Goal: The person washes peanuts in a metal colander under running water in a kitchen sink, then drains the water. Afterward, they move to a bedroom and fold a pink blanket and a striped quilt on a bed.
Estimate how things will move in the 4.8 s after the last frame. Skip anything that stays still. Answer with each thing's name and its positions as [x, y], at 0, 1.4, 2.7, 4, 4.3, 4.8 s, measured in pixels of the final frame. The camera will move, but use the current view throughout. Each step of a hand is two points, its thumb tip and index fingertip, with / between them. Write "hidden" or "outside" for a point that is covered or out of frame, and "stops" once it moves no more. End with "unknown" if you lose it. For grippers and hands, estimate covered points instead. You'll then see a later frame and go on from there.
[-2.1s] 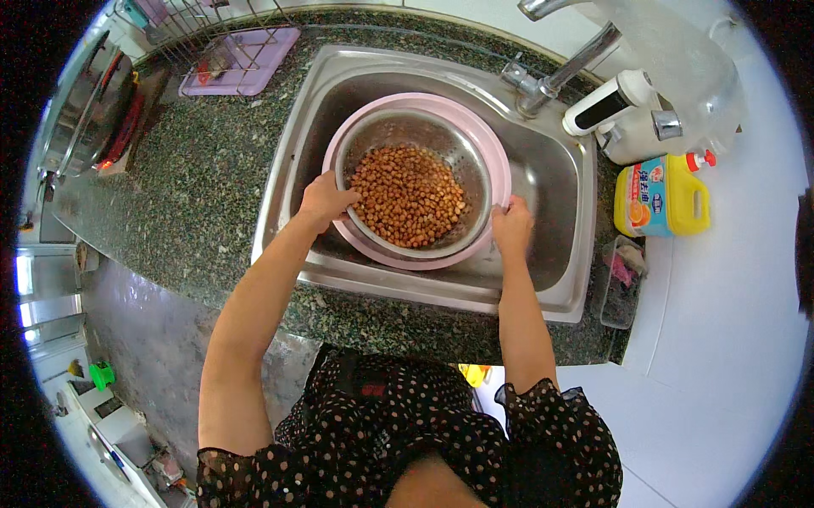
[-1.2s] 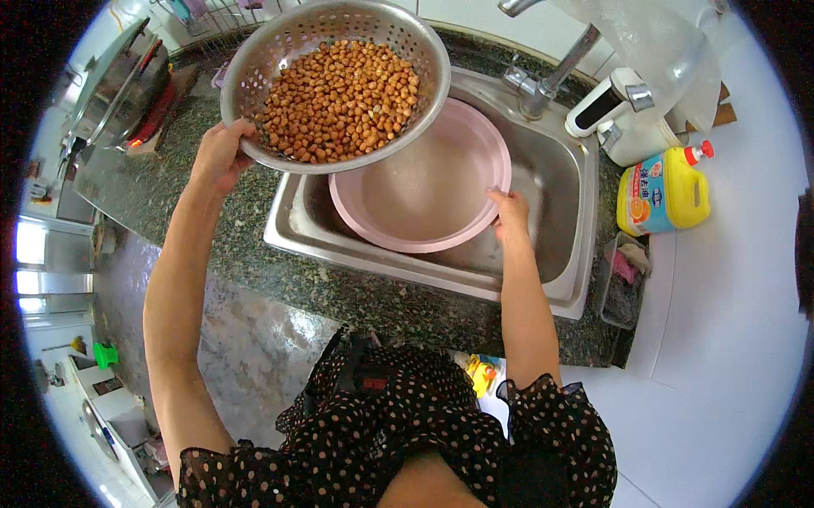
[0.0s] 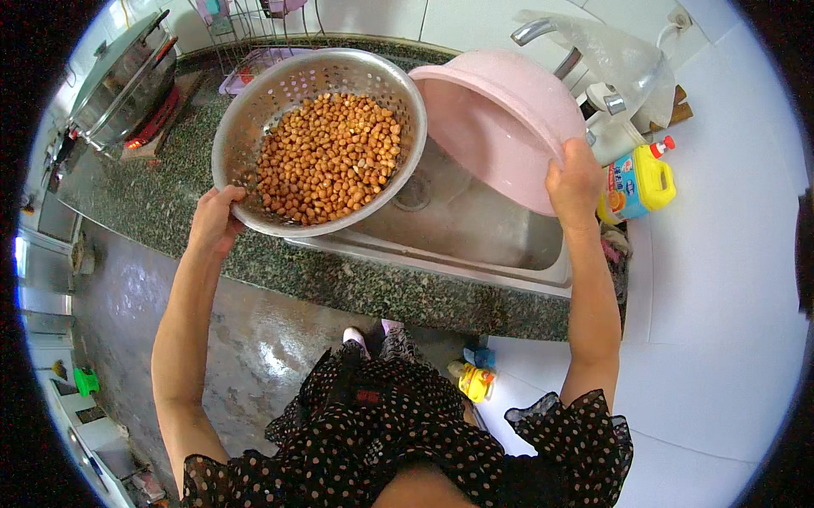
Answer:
metal colander: [319, 142] [417, 182] stops
pink plastic basin: [501, 130] [420, 181] stops
pile of peanuts: [328, 157] [412, 194] [405, 192] stops
left hand: [238, 190]/[241, 184] [367, 191]/[348, 181] [254, 234]/[256, 223] [229, 279]/[231, 234] stops
right hand: [556, 159]/[564, 151] [585, 143]/[579, 149] [452, 285]/[466, 276] [452, 276]/[460, 273] stops

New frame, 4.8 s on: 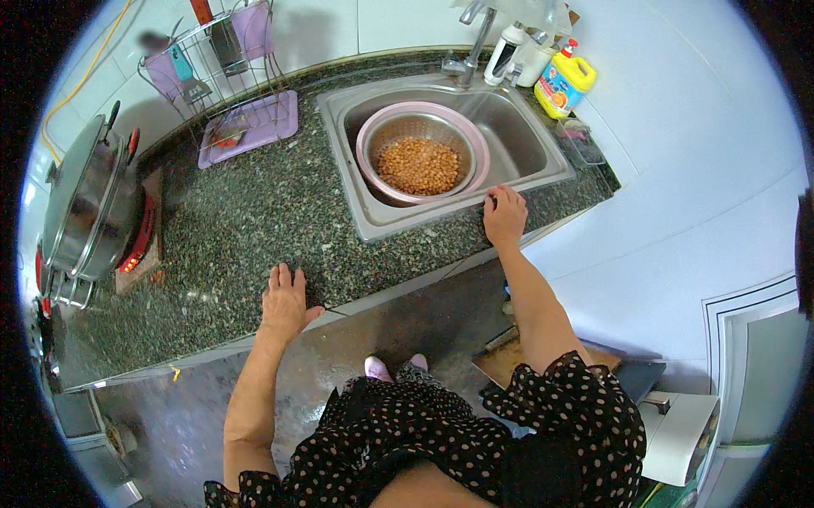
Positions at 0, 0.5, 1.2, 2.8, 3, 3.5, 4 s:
left hand: [318, 312]/[296, 270] [319, 313]/[297, 271] [335, 167]/[335, 162] [324, 307]/[329, 293] [354, 242]/[357, 225] [376, 230]/[376, 229] [283, 406]/[284, 398]

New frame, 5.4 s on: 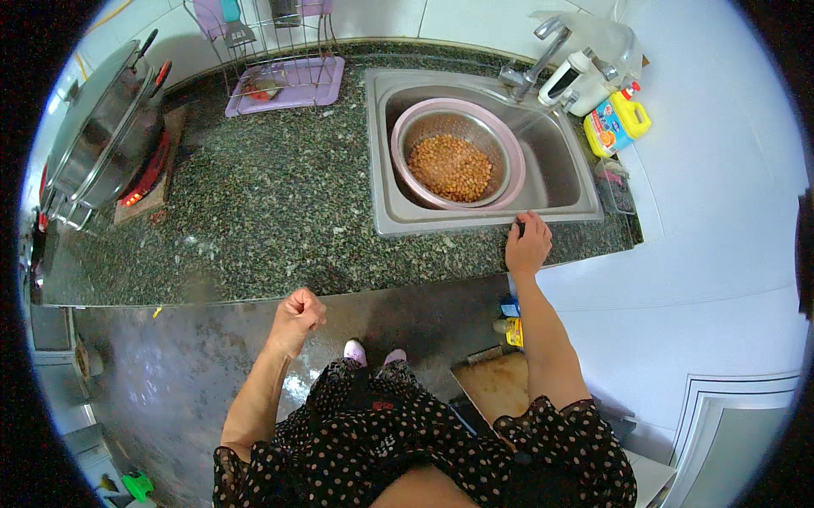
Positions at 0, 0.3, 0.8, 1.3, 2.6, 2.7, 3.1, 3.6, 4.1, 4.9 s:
left hand: [323, 306]/[306, 314] [319, 304]/[307, 309] [320, 303]/[310, 309] [318, 304]/[309, 311] [324, 320]/[328, 332] [323, 320]/[328, 333] [322, 323]/[324, 338] [309, 329]/[312, 342] [291, 331]/[298, 344] [440, 332]/[448, 337]
right hand: [515, 227]/[522, 218] [516, 226]/[522, 218] [516, 226]/[521, 218] [515, 225]/[521, 215] [518, 227]/[524, 217] [518, 227]/[524, 217] [519, 226]/[523, 217] [517, 227]/[522, 217] [558, 168]/[561, 171] [562, 90]/[555, 103]

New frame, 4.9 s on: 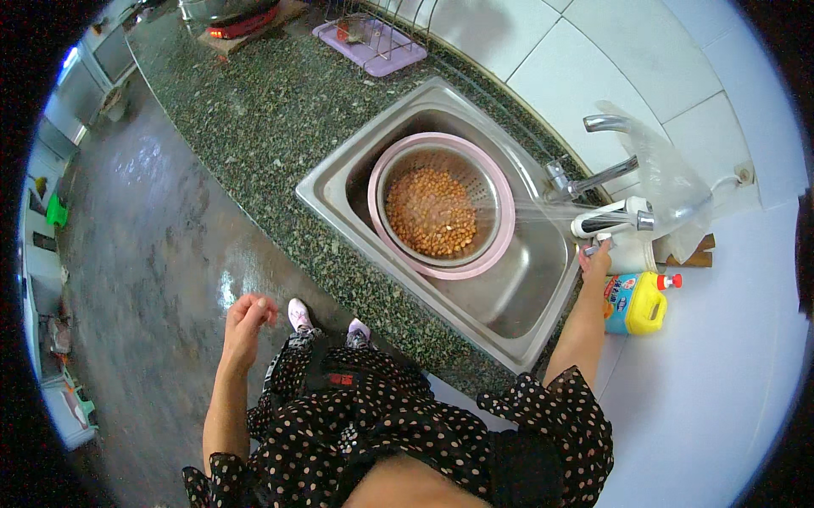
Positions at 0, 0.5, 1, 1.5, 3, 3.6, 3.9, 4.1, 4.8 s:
left hand: [261, 300]/[266, 312] [372, 222]/[372, 210] [371, 226]/[367, 221] [374, 225]/[371, 220] stops
right hand: [608, 237]/[592, 245] [525, 239]/[521, 236] [420, 249]/[418, 223] [433, 230]/[440, 207] [417, 224]/[426, 204] [438, 233]/[446, 213] [431, 249]/[434, 222] [415, 225]/[425, 204] [417, 228]/[427, 207]

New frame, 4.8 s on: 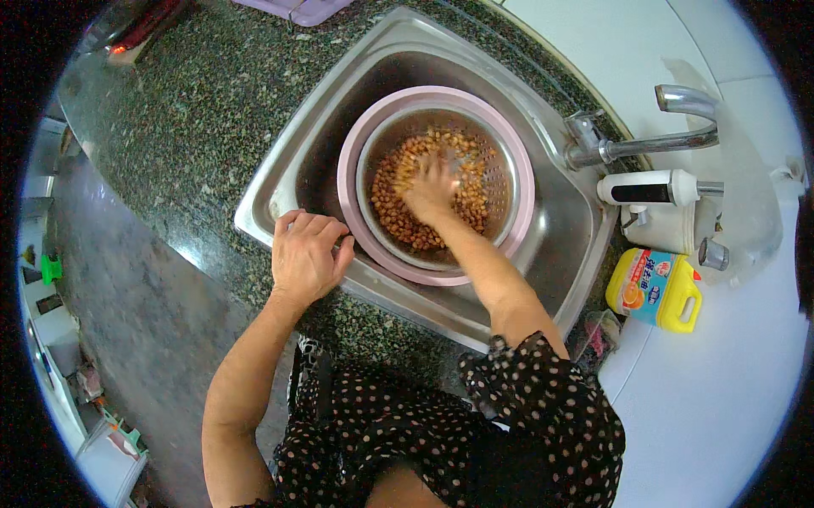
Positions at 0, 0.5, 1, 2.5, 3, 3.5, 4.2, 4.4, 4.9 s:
left hand: [349, 238]/[344, 233] [342, 243]/[338, 235] [346, 239]/[341, 233] [377, 229]/[375, 204] [371, 231]/[370, 206] [371, 232]/[371, 212] [371, 236]/[364, 214] stops
right hand: [407, 198]/[416, 169] [418, 236]/[420, 205] [429, 202]/[443, 170] [427, 202]/[444, 174] [400, 220]/[407, 187] [425, 242]/[431, 220] [396, 209]/[410, 182] [426, 205]/[444, 178] [389, 190]/[408, 160]

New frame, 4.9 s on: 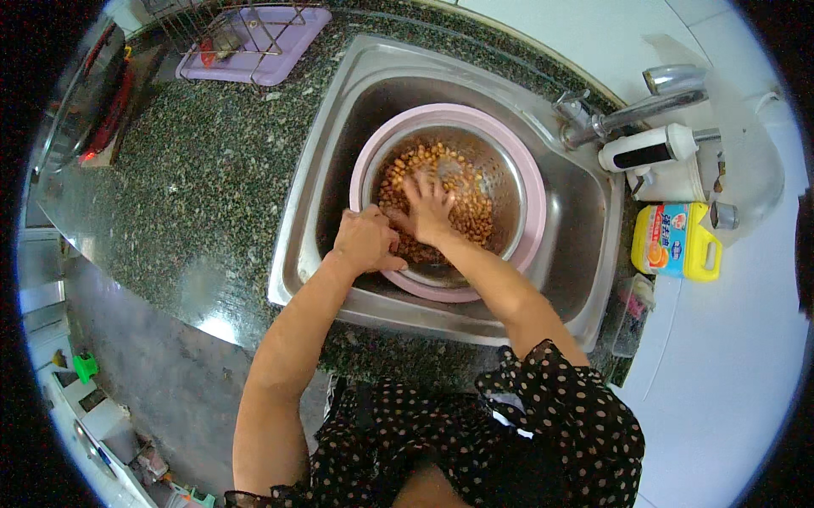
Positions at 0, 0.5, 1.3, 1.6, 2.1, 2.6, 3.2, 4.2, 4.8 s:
right hand: [402, 217]/[412, 183] [438, 242]/[437, 210] [454, 267]/[449, 253] [412, 230]/[414, 201] [440, 249]/[432, 215] [418, 203]/[431, 170] [437, 249]/[426, 220] [395, 236]/[391, 205] [464, 253]/[463, 242]

